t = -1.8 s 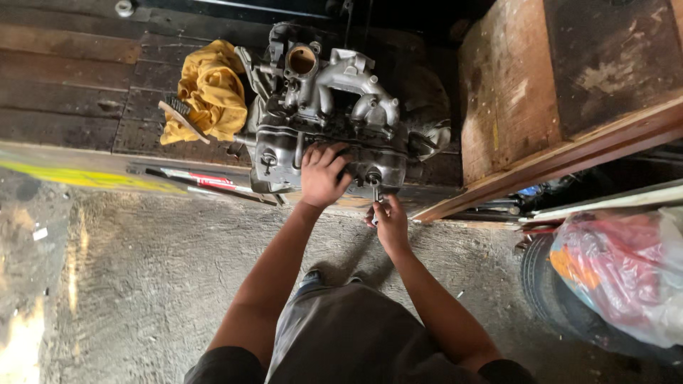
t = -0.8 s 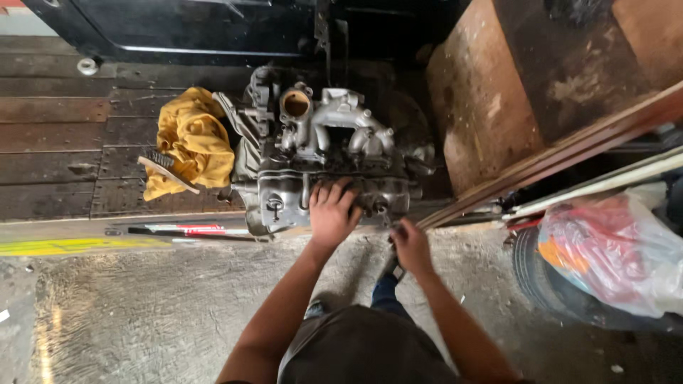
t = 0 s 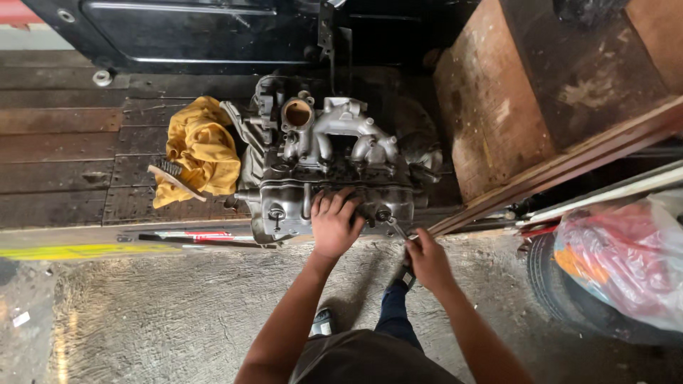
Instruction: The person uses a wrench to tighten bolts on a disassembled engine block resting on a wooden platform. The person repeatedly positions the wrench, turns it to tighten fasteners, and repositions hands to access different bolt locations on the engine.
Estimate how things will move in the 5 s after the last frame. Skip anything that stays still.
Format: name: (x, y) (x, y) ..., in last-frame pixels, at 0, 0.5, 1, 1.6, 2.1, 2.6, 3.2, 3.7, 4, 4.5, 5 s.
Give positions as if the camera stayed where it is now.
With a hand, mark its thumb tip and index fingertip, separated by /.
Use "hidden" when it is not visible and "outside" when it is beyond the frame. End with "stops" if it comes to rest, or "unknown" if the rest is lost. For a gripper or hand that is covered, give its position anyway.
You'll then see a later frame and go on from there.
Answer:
metal wrench: (400, 231) (388, 234) (386, 232) (389, 233) (403, 225) (399, 210) (392, 230) (387, 234) (386, 233) (399, 227) (410, 230)
right hand: (407, 242)/(410, 234) (391, 241)/(392, 237) (388, 239)/(388, 234) (391, 241)/(390, 242) (408, 232)/(409, 226) (409, 221)/(404, 220) (397, 241)/(396, 237) (388, 240)/(387, 235) (386, 239)/(386, 236) (403, 234)/(402, 230) (410, 234)/(415, 226)

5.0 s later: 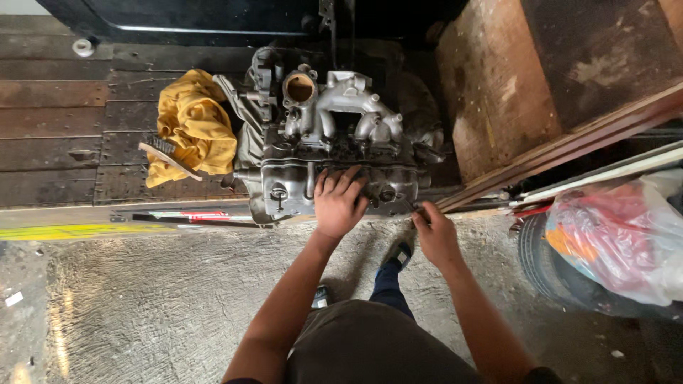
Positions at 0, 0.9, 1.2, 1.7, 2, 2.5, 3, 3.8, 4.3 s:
metal wrench: (412, 209) (389, 210) (386, 211) (404, 203) (405, 188) (392, 209) (387, 207) (390, 206) (401, 206)
right hand: (412, 214)/(417, 205) (390, 216)/(389, 213) (386, 218)/(383, 211) (408, 210)/(410, 203) (420, 194)/(416, 191) (395, 216)/(395, 212) (387, 214)/(385, 210) (389, 209)/(391, 206) (402, 211)/(402, 207)

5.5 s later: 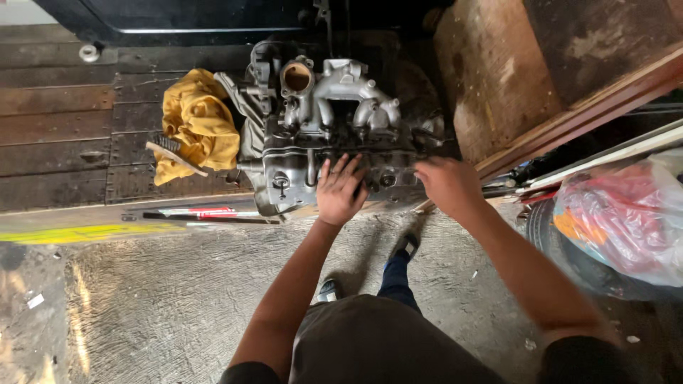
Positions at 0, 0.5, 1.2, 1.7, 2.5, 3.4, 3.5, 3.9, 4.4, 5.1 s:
metal wrench: (408, 173) (392, 196) (389, 195) (383, 196) (407, 182) (393, 202) (392, 202) (396, 200) (409, 167) (394, 202)
right hand: (419, 174)/(417, 167) (394, 205)/(393, 202) (390, 203)/(387, 201) (385, 198)/(383, 195) (415, 183)/(417, 178) (394, 208)/(394, 204) (392, 208)/(393, 203) (396, 205)/(397, 210) (417, 174)/(417, 166) (394, 212)/(394, 209)

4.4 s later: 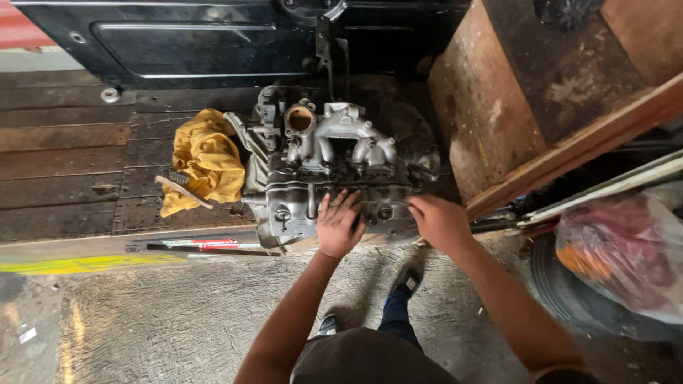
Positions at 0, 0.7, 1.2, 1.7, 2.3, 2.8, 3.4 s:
metal wrench: (403, 203) (392, 236) (392, 237) (406, 220) (414, 206) (394, 238) (393, 234)
right hand: (412, 210)/(411, 202) (392, 246)/(392, 244) (391, 244)/(391, 245) (420, 232)/(411, 222) (416, 210)/(417, 202) (396, 244)/(396, 242) (394, 241)/(393, 239)

